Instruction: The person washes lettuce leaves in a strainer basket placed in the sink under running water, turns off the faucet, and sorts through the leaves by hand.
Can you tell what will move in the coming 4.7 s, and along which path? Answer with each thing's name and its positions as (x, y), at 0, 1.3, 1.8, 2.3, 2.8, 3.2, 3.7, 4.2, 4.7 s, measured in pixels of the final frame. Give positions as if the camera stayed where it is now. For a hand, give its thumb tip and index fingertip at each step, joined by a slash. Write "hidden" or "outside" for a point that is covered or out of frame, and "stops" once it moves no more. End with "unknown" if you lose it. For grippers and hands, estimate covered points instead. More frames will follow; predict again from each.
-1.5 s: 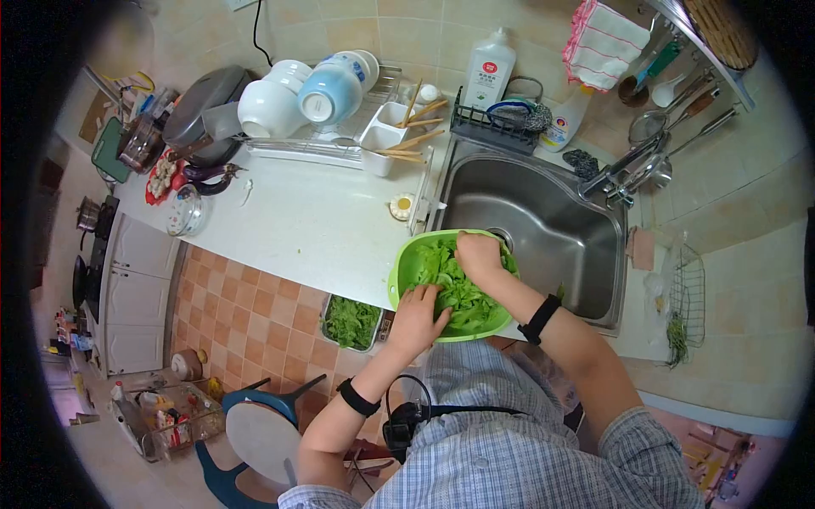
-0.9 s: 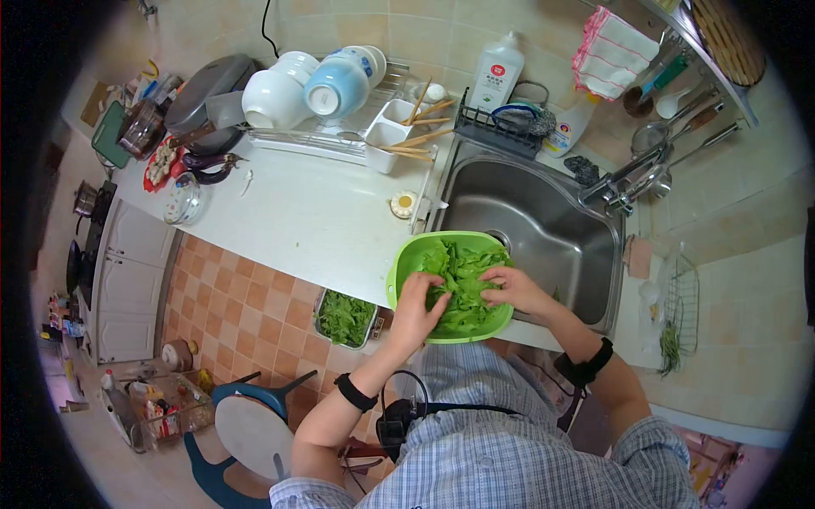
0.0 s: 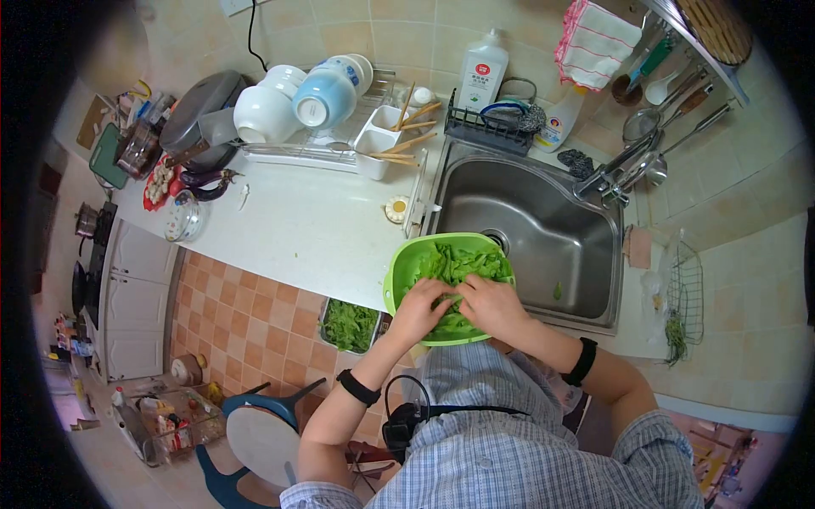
bunch of lettuce leaves: (456, 280) (455, 293) (452, 300) (449, 288) (449, 288) (449, 289) (451, 293) (459, 291) (451, 278)
left hand: (448, 303)/(450, 290) (431, 282)/(427, 261) (396, 269)/(403, 260) (326, 326)/(321, 311) (327, 337)/(321, 316) (323, 336)/(322, 319) (437, 297)/(435, 271) (436, 272)/(441, 265) (458, 307)/(454, 279)
right hand: (466, 304)/(468, 293) (463, 258)/(460, 250) (435, 284)/(425, 254) (493, 252)/(482, 248) (487, 247)/(479, 242) (483, 266)/(476, 256) (464, 288)/(460, 281) (496, 256)/(490, 248) (465, 295)/(462, 282)

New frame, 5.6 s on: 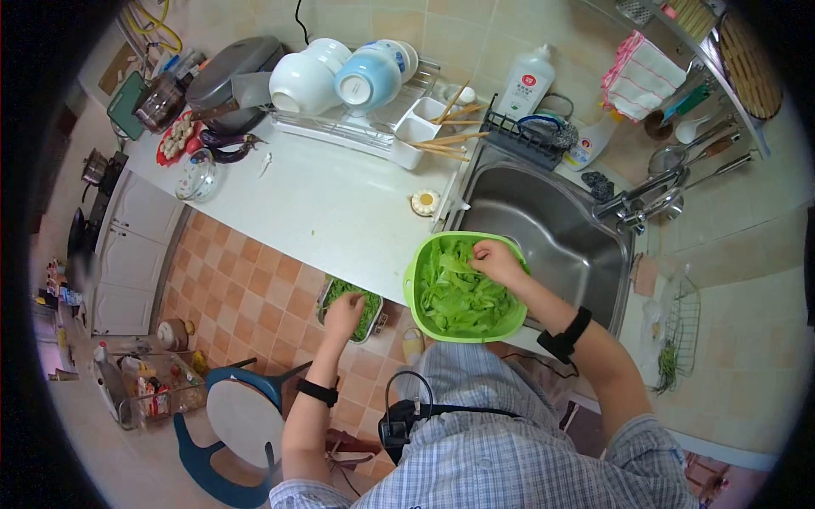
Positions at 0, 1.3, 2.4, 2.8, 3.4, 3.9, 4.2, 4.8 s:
bunch of lettuce leaves: (466, 290) (484, 291) (477, 290) (470, 289) (461, 289) (472, 291) stops
left hand: (361, 303)/(353, 297) (488, 292)/(484, 286) (438, 268)/(442, 258) (348, 302)/(342, 284) (333, 318)/(326, 307) (337, 306)/(329, 313) (423, 299)/(414, 298) (424, 309)/(418, 297)
right hand: (472, 263)/(473, 256) (517, 283)/(514, 272) (502, 273)/(500, 264) (504, 285)/(501, 276) (471, 305)/(481, 279) (446, 301)/(462, 256) (450, 299)/(462, 261) (484, 286)/(487, 267)

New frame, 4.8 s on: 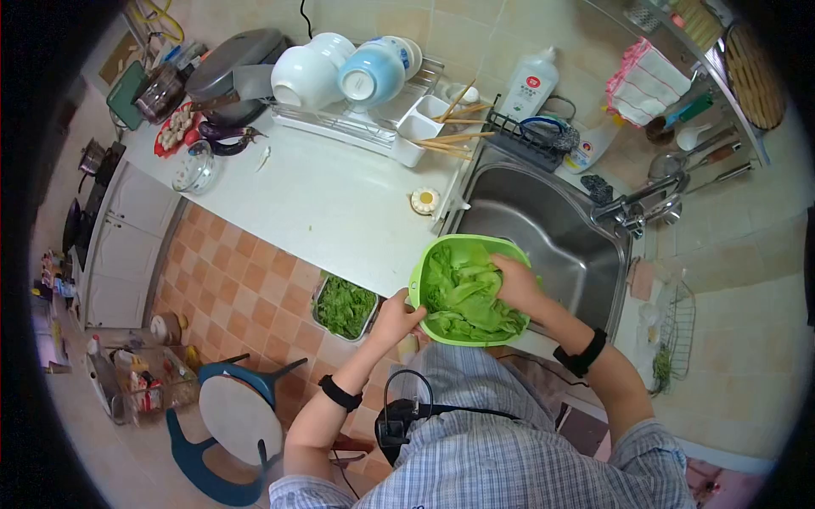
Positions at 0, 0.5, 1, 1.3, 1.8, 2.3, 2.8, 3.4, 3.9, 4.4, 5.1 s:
green plastic strainer basket: (472, 289) (471, 291) (473, 291) (473, 291) (472, 290) (471, 291) (471, 293) (453, 296) (422, 298) (475, 304) (494, 291)
bunch of lettuce leaves: (471, 291) (468, 297) (468, 293) (466, 291) (469, 286) (470, 293) (470, 295) (455, 298) (423, 299) (476, 306) (496, 293)
left hand: (422, 308)/(417, 296) (423, 310)/(417, 296) (425, 310)/(418, 296) (422, 310)/(416, 294) (422, 310)/(416, 294) (422, 310)/(416, 293) (419, 313)/(414, 297) (404, 314)/(401, 302) (369, 319)/(368, 309) (425, 320)/(422, 303) (448, 316)/(435, 295)
right hand: (484, 286)/(487, 267) (479, 299)/(479, 261) (500, 331)/(485, 270) (486, 316)/(473, 268) (504, 305)/(499, 261) (499, 291)/(501, 256) (512, 290)/(505, 278) (533, 281)/(530, 272) (482, 295)/(494, 292) (525, 308)/(535, 305) (542, 291)/(557, 285)

